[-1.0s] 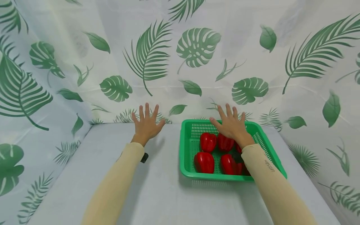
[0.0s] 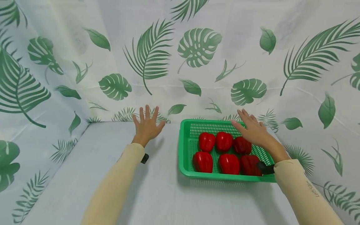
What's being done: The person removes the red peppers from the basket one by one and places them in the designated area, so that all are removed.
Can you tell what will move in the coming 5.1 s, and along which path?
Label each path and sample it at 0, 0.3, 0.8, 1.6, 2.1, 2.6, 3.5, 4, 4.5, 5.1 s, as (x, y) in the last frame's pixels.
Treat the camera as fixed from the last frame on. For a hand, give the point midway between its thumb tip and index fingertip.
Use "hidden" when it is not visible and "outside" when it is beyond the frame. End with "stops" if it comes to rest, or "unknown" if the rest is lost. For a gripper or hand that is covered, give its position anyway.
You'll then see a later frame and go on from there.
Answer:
red bell pepper: (206, 141) (206, 141) (206, 141) (206, 141) (206, 141) (206, 141) (206, 141) (208, 141) (207, 140) (206, 133)
left hand: (167, 114) (168, 114) (170, 112) (179, 99) (188, 94) (207, 102) (221, 127) (216, 135) (214, 134) (212, 126)
right hand: (241, 116) (252, 121) (268, 137) (269, 148) stops

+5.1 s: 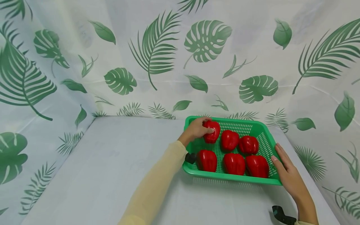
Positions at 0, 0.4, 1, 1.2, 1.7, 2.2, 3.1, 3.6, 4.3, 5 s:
red bell pepper: (211, 131) (204, 125) (191, 120) (185, 120) (173, 126) (171, 137) (173, 140) stops
left hand: (218, 125) (212, 118) (198, 112) (191, 113) (179, 118) (177, 128) (178, 131) (175, 119) (182, 100) (205, 97)

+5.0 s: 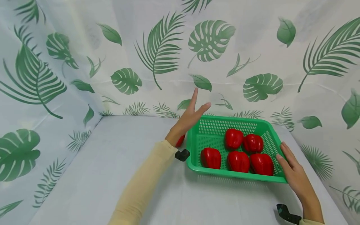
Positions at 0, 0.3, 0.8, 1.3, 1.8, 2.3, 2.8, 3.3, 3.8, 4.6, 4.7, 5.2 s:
red bell pepper: (211, 158) (211, 158) (211, 158) (212, 159) (214, 157) (218, 155) (213, 146) (201, 140) (187, 139) (172, 147) (172, 149) (172, 156)
left hand: (208, 96) (221, 106) (230, 134) (225, 151) (223, 153) (227, 149) (223, 138) (209, 132) (193, 130) (178, 139) (178, 141) (178, 148)

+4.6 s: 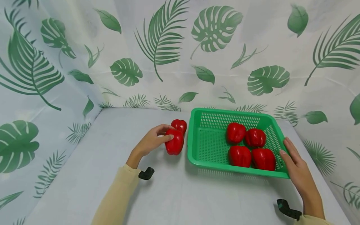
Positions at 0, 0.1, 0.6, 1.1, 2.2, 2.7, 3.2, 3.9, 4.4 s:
red bell pepper: (174, 142) (174, 144) (174, 151) (174, 151) (182, 148) stops
left hand: (179, 134) (179, 135) (179, 142) (179, 142) (177, 114) (193, 99) (216, 94) (235, 103) (240, 118)

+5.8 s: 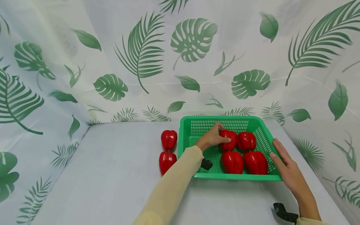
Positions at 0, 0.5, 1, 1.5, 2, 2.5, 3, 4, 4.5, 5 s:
red bell pepper: (228, 140) (228, 140) (227, 136) (226, 132) (218, 124) (207, 120) (192, 118) (162, 123) (150, 129) (150, 136)
left hand: (233, 134) (235, 133) (234, 130) (232, 124) (223, 116) (213, 113) (196, 111) (167, 115) (155, 121) (154, 129)

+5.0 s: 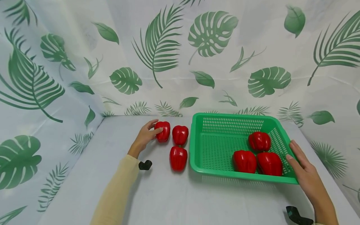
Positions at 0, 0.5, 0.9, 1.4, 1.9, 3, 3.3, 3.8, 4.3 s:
left hand: (166, 124) (168, 127) (167, 128) (163, 114) (172, 99) (223, 99) (235, 105) (250, 126) (256, 148)

